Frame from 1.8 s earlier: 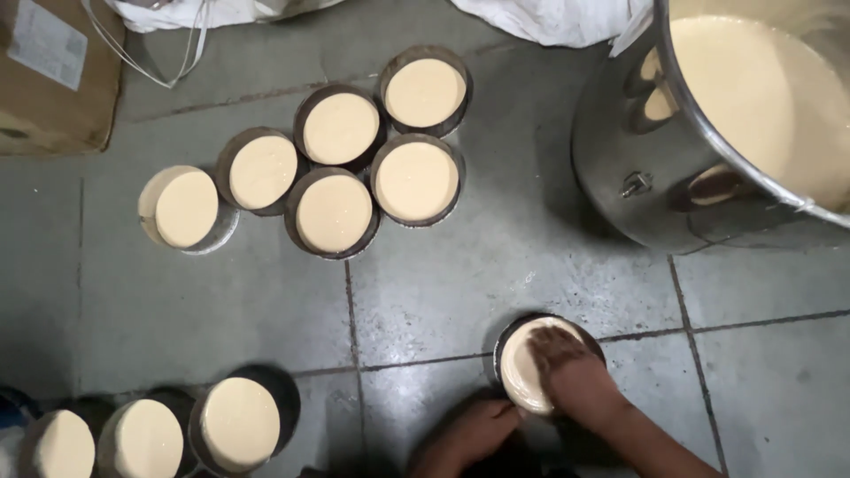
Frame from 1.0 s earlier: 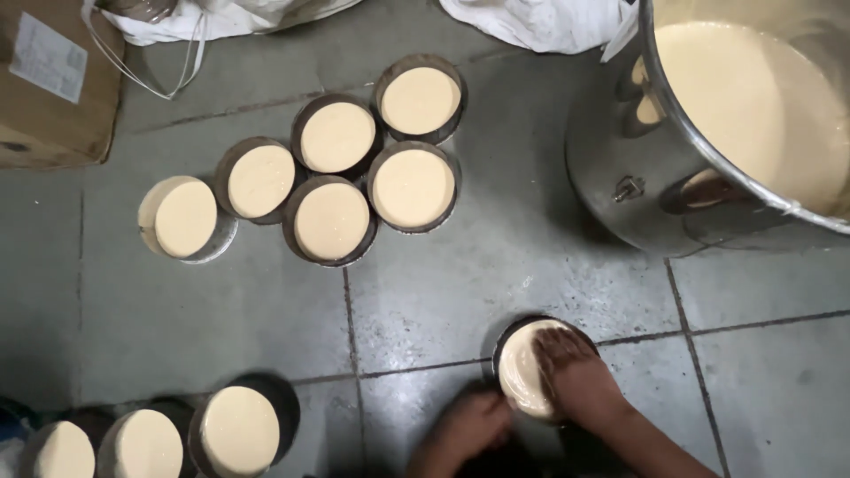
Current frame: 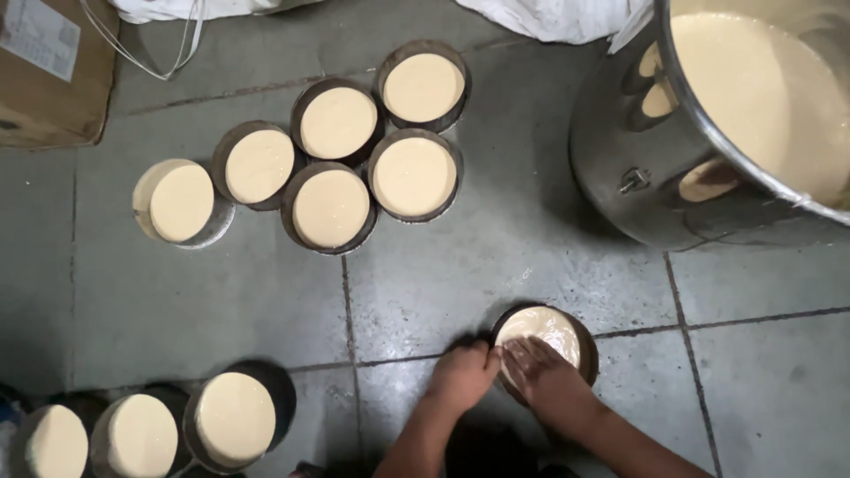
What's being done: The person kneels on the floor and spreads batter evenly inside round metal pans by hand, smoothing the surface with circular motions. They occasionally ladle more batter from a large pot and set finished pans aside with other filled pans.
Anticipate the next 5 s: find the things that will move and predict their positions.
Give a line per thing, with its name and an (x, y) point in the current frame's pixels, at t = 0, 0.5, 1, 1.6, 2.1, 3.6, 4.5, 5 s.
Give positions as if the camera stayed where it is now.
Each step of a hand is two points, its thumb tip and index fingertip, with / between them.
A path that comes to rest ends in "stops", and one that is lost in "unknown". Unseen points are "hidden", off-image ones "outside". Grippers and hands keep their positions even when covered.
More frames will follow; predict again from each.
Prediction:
left hand: (498, 350)/(486, 357) (507, 401)/(510, 412) (456, 371)/(468, 382) (456, 372)/(469, 381) (457, 369)/(470, 379) (463, 376)/(473, 385) stops
right hand: (530, 380)/(513, 347) (532, 378)/(521, 337) (547, 378)/(536, 337) (549, 398)/(532, 360) (559, 392)/(540, 355) (556, 374)/(540, 359) (558, 376)/(544, 363) (569, 397)/(541, 370)

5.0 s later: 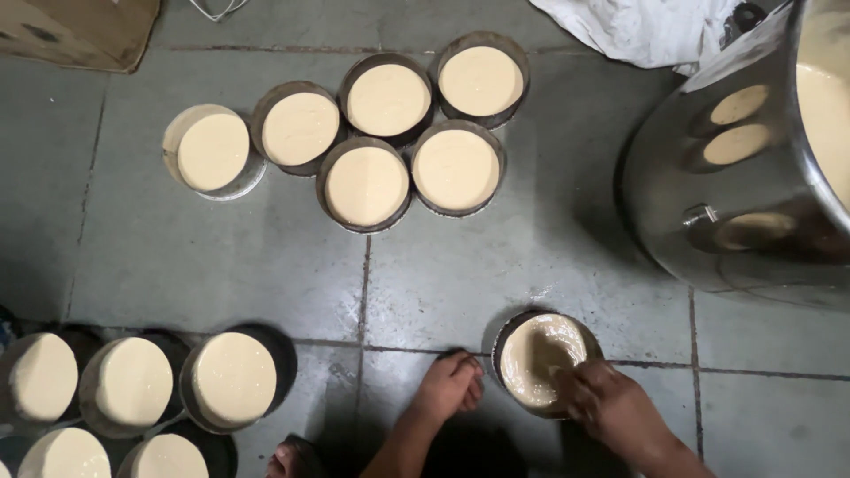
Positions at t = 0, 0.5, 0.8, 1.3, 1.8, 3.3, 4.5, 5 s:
right hand: (577, 406)/(556, 374) (546, 368)/(535, 351) (535, 393)/(523, 379) (548, 393)/(533, 370) (563, 390)/(551, 376) (584, 341)/(592, 360) (553, 372)/(556, 368) (591, 413)/(557, 373)

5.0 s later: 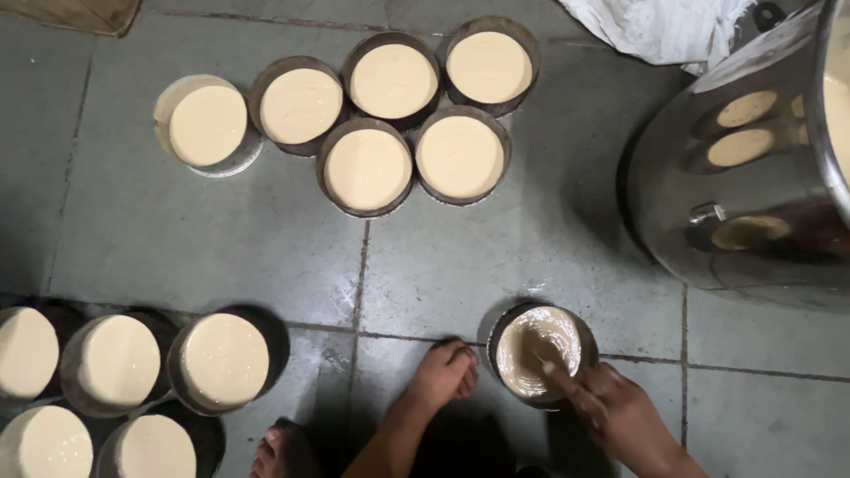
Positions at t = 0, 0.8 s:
right hand: (582, 403)/(551, 363) (619, 339)/(604, 360)

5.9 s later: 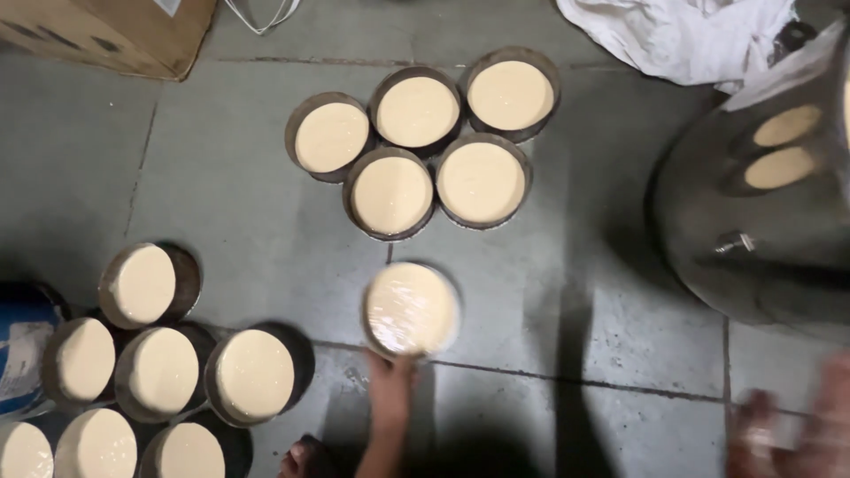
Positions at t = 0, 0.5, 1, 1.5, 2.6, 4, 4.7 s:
shiny silver round pan of batter: (410, 311) (540, 376) (564, 383) (558, 383) (568, 377) (563, 387) (564, 383)
left hand: (412, 348)/(387, 338) (525, 452)/(502, 399) (522, 361)/(506, 359) (521, 422)/(516, 415) (520, 367)/(504, 367) (527, 417)/(521, 416) (525, 421)/(518, 427)

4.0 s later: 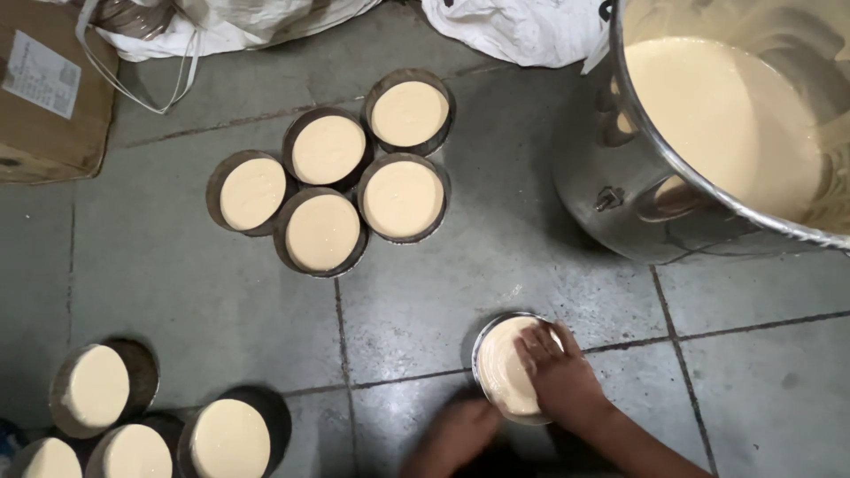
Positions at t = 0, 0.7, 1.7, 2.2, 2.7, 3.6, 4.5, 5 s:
left hand: (498, 403)/(496, 405) (498, 408)/(496, 416) (491, 369)/(478, 378) (502, 402)/(500, 401) (493, 381)/(484, 387) (469, 378)/(478, 409) stops
right hand: (525, 391)/(518, 340) (506, 397)/(501, 344) (524, 405)/(511, 356) (507, 393)/(502, 348) (530, 378)/(525, 334) (552, 394)/(539, 353) (569, 423)/(551, 391) (530, 418)/(519, 391)

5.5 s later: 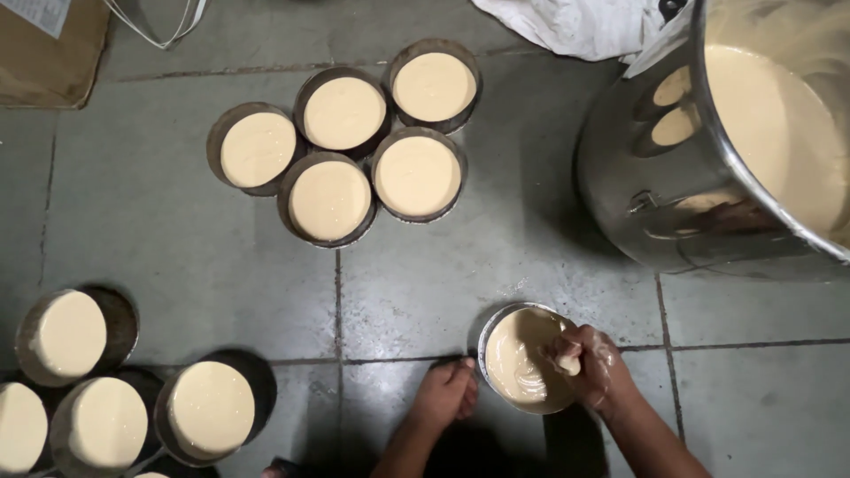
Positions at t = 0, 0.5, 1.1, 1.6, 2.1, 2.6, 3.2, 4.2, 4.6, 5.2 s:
right hand: (570, 335)/(576, 350) (561, 384)/(564, 370) (550, 385)/(539, 371) (559, 373)/(538, 349) (555, 372)/(536, 348) (561, 368)/(546, 349) (559, 385)/(544, 364) (517, 389)/(512, 378) (580, 330)/(572, 339) (564, 362)/(581, 358)

